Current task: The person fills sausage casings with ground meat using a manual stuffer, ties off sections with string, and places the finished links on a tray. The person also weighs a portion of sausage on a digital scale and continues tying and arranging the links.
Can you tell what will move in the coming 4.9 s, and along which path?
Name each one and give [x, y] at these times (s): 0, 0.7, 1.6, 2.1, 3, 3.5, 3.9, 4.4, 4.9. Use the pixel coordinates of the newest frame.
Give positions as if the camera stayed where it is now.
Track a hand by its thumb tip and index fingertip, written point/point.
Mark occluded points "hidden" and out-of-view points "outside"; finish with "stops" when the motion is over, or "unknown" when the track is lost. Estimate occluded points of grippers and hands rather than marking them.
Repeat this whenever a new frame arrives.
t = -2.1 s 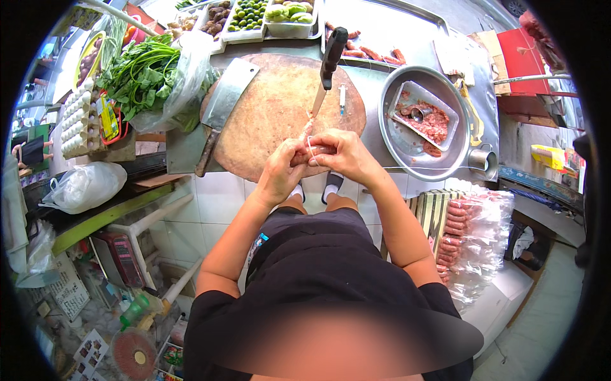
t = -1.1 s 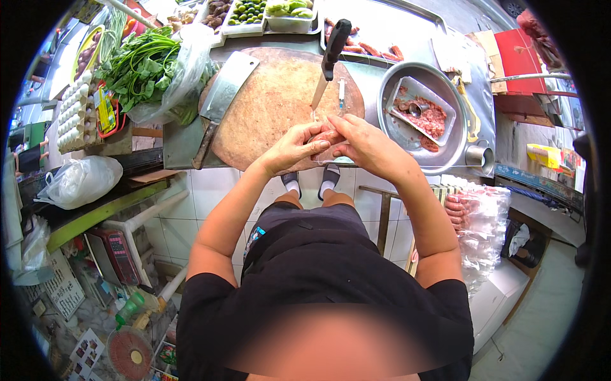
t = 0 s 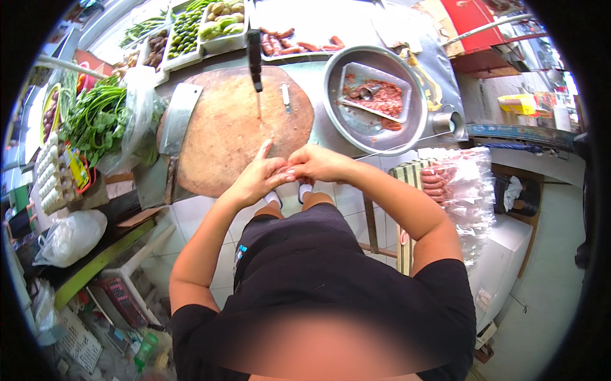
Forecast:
long curved pink sausage: [284, 170] [269, 164] [271, 164] [253, 163] [250, 163] [248, 167] [231, 160] [212, 157] [209, 146]
thin white string: [372, 154] [346, 149] [321, 153] [278, 164] [301, 122] [322, 121] [309, 132] [293, 147] [338, 129]
left hand: [292, 178]/[286, 178] [262, 143]/[281, 155] [262, 147]/[271, 152] [241, 146]/[250, 149] [245, 137]/[250, 149] [256, 153]/[264, 154] [247, 143]/[252, 141] [266, 141]/[262, 141] [261, 121]/[257, 121]
right hand: [288, 174]/[295, 180] [371, 94]/[373, 91] [332, 120]/[329, 111] [291, 173]/[287, 176] [344, 69]/[344, 76] [381, 78]/[376, 84] [396, 85]/[394, 82] [304, 127]/[295, 118] [274, 118]/[273, 117]

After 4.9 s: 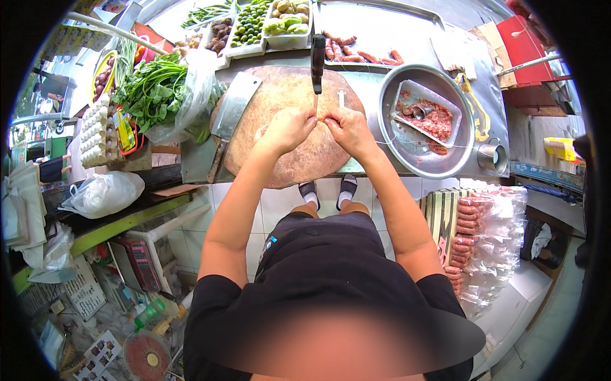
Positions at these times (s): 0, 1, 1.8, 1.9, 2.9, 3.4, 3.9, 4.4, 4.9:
long curved pink sausage: [262, 136] [275, 117] [282, 144] stops
thin white string: [387, 143] [414, 136] [401, 140] [399, 139] [393, 139] [387, 144] [401, 124] [436, 146] [437, 147]
left hand: [316, 122]/[311, 121] [294, 130]/[290, 131] [362, 164]/[367, 150] [373, 159]/[379, 144] [360, 114]/[368, 114] [379, 130]/[381, 135] [395, 118]/[393, 111] [397, 120]/[397, 116] [374, 117]/[390, 117]
right hand: [328, 121]/[327, 120] [376, 116]/[372, 113] [418, 135]/[413, 116] [418, 137]/[413, 116] [378, 136]/[376, 141] [383, 116]/[386, 123] [404, 107]/[403, 118] [408, 117]/[404, 120] [387, 130]/[382, 125]

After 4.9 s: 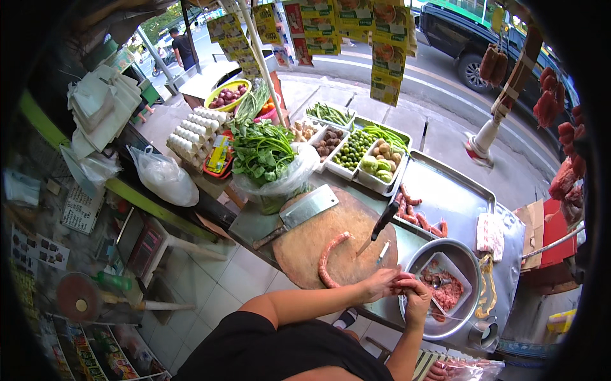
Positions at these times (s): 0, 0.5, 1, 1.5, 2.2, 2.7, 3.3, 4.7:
long curved pink sausage: [325, 257] [327, 258] [341, 266] [335, 294] [366, 278] [365, 281] [357, 294] [340, 282]
thin white string: [434, 311] [426, 306] [416, 300] [371, 283] [381, 289] [379, 289] [410, 300] [394, 293]
left hand: [401, 272]/[412, 276] [328, 279]/[322, 271] [343, 275]/[347, 267] [365, 281]/[364, 285] [370, 277]/[366, 284] [368, 279]/[362, 288] [355, 294]/[349, 294] [339, 272]/[335, 280]
right hand: [405, 285]/[403, 280] [429, 275]/[423, 272] [387, 286]/[391, 269] [366, 285]/[363, 263] [374, 291]/[376, 271] [372, 292]/[374, 272] [373, 291]/[367, 292] [425, 274]/[422, 276]

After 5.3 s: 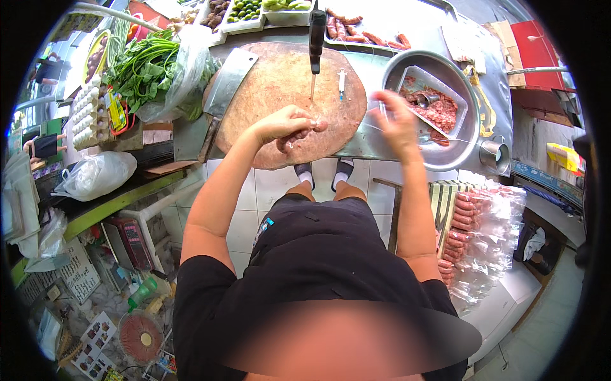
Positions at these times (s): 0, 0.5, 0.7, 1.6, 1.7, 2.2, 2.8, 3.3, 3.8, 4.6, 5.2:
long curved pink sausage: [291, 136] [293, 124] [290, 117] [270, 120] stops
thin white string: [374, 116] [384, 133] [380, 132] [392, 131] [388, 133] [386, 133] [413, 136] [424, 124] [409, 135] [394, 116] [414, 136]
left hand: [315, 125]/[305, 134] [314, 102]/[313, 109] [312, 94]/[310, 101] [305, 139]/[306, 128] [318, 139]/[317, 127] [309, 108]/[302, 105] [367, 66]/[362, 65] [398, 130]/[398, 132] [367, 141]/[368, 146] [359, 112]/[372, 121] [375, 138]/[381, 130]
right hand: [375, 111]/[379, 95] [323, 109]/[324, 100] [321, 100]/[322, 92] [342, 120]/[336, 116] [335, 124]/[334, 117] [331, 98]/[331, 96] [391, 123]/[391, 123] [404, 120]/[401, 116] [373, 137]/[368, 136] [389, 138]/[387, 138] [379, 133]/[379, 135]

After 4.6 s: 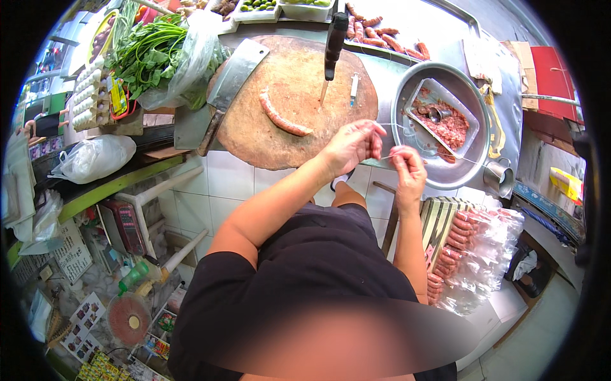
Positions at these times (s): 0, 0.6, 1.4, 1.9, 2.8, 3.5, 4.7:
long curved pink sausage: [279, 120] [279, 120] [279, 120] [275, 119] [301, 141] [303, 150] [294, 142]
thin white string: [406, 131] [422, 156] [415, 153] [396, 156] [381, 146] [380, 146] [382, 128]
left hand: [370, 123]/[382, 134] [383, 152]/[390, 145] [381, 155]/[379, 133] [300, 135]/[301, 121] [305, 127]/[313, 117] [309, 137]/[317, 142] [303, 106]/[300, 117]
right hand: [397, 153]/[395, 153] [388, 148]/[388, 150] [383, 151]/[380, 150] [344, 147]/[341, 135] [312, 139]/[310, 137] [325, 140]/[319, 126] [420, 100]/[412, 102]

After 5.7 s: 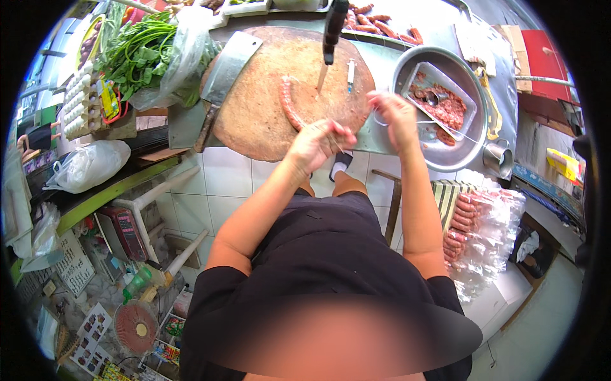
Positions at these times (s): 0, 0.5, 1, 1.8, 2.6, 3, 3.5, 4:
long curved pink sausage: [289, 108] [289, 108] [289, 108] [289, 108] [289, 108] [289, 112] [235, 152] [154, 228]
thin white string: [387, 114] [397, 127] [402, 125] [415, 148] [393, 143] [395, 149] [371, 131] [434, 141]
left hand: [329, 120]/[341, 130] [333, 112]/[346, 112] [358, 137]/[357, 154] [352, 127]/[353, 123] [337, 135]/[345, 126] [287, 115]/[295, 103] [230, 135]/[244, 134] [158, 219]/[159, 221]
right hand: [379, 97]/[372, 99] [366, 142]/[366, 141] [360, 123]/[361, 125] [363, 118]/[363, 131] [342, 143]/[339, 138] [351, 137]/[348, 124] [354, 122]/[350, 114] [376, 107]/[375, 101]

